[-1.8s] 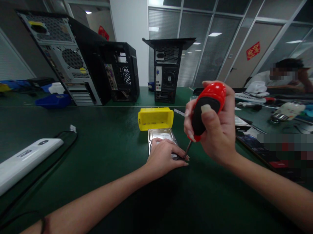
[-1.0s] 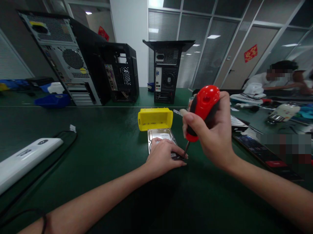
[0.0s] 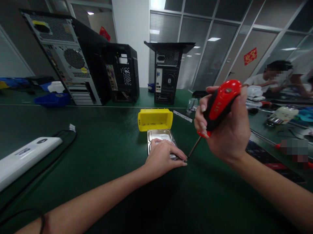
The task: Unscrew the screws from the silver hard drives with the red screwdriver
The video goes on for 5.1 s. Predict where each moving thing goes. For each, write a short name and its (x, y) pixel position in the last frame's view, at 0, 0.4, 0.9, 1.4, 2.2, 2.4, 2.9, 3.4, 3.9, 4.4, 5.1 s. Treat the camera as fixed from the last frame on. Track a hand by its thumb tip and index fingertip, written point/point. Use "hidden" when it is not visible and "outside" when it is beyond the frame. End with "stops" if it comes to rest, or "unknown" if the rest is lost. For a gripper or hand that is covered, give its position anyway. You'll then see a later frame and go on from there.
red and black screwdriver: (214, 116) (210, 118) (215, 117) (213, 118) (212, 119) (212, 119) (211, 122) (215, 120) stops
right hand: (244, 90)/(209, 92) (238, 94)/(208, 95) (247, 93)/(213, 94) (242, 96)/(209, 95) (237, 99)/(208, 96) (236, 100)/(209, 97) (246, 112)/(209, 98) (245, 112)/(209, 97) (244, 111)/(208, 98) (240, 112)/(208, 98) (245, 111)/(208, 98)

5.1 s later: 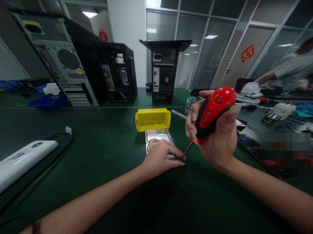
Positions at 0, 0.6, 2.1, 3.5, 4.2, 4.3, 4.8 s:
red and black screwdriver: (209, 119) (206, 118) (202, 116) (197, 116) (194, 117) (197, 118) (199, 116)
right hand: (240, 108)/(203, 96) (224, 107)/(204, 96) (215, 100)/(198, 95) (209, 94)/(193, 94) (199, 102)/(191, 96) (193, 108)/(194, 99) (214, 91)/(191, 96)

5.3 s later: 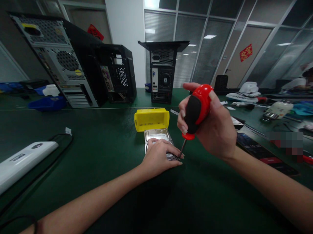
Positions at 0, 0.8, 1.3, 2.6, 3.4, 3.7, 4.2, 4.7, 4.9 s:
red and black screwdriver: (195, 116) (194, 117) (195, 117) (194, 117) (193, 116) (198, 116) (199, 115) (202, 115) (199, 115)
right hand: (211, 92)/(187, 91) (207, 95)/(185, 94) (210, 94)/(187, 92) (211, 92)/(184, 93) (195, 101)/(193, 96) (218, 86)/(194, 90) (200, 96)/(198, 96) (192, 100)/(202, 95) (215, 90)/(198, 89)

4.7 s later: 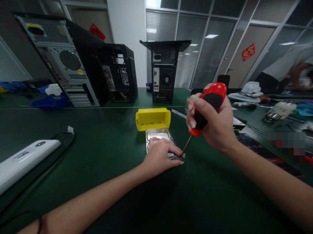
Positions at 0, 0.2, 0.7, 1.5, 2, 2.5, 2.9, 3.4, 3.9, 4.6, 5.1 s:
right hand: (195, 99)/(205, 94) (218, 89)/(201, 88) (221, 86)/(201, 91) (225, 82)/(199, 93) (243, 78)/(202, 91) (226, 85)/(197, 92) (202, 97)/(204, 96) (202, 96)/(201, 97) (196, 104)/(201, 91) (196, 103)/(212, 94) (213, 90)/(199, 92)

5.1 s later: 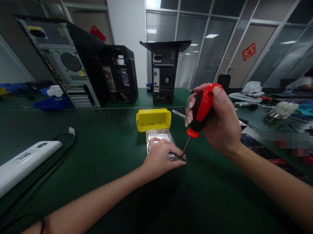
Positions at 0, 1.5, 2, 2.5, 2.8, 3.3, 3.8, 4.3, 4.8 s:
red and black screwdriver: (201, 115) (190, 113) (209, 118) (207, 143) (204, 142) (211, 146) stops
silver hard drive: (161, 142) (161, 142) (161, 142) (161, 142) (161, 142) (161, 142) (160, 146) (128, 149) (106, 140)
left hand: (186, 164)/(185, 159) (185, 162)/(186, 159) (183, 165)/(186, 158) (184, 153)/(183, 150) (162, 143)/(160, 133) (152, 180)/(140, 152) (155, 196)/(148, 172) (141, 201)/(132, 185) (143, 200)/(136, 183)
right hand: (213, 91)/(200, 93) (185, 106)/(182, 100) (197, 110)/(198, 105) (205, 147)/(200, 135) (203, 147)/(199, 134) (178, 177)/(178, 142) (170, 173)/(169, 138) (130, 177)/(144, 141) (102, 162)/(125, 133)

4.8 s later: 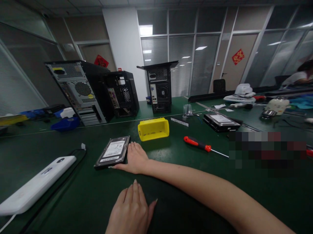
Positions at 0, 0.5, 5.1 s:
silver hard drive: (113, 151) (111, 148) (109, 147)
left hand: (148, 200)/(141, 187) (149, 198)/(143, 184) (126, 161)/(127, 148)
right hand: (111, 169)/(129, 144) (110, 163)/(125, 140) unknown

